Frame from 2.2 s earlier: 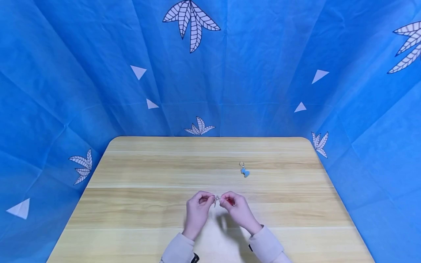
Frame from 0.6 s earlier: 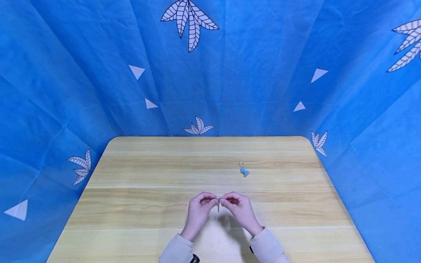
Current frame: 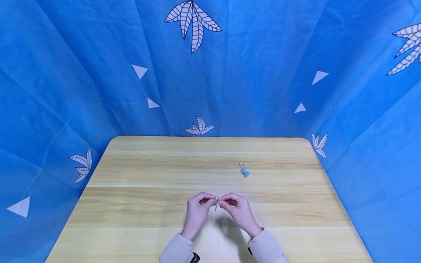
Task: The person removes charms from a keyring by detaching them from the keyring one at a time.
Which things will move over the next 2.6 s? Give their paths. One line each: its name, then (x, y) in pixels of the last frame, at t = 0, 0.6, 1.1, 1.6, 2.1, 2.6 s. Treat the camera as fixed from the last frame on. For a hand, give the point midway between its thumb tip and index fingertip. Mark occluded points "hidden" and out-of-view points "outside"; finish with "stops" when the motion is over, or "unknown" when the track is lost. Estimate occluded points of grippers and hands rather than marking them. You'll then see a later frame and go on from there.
silver key on keyring: (216, 203) (214, 200) (210, 199) (201, 190) (198, 182) (197, 179)
red figure charm: hidden hidden (238, 200) (243, 187) stops
left hand: (214, 200) (209, 195) (205, 192) (196, 182) (193, 175) (192, 174)
right hand: (216, 203) (220, 202) (233, 191) (243, 180) stops

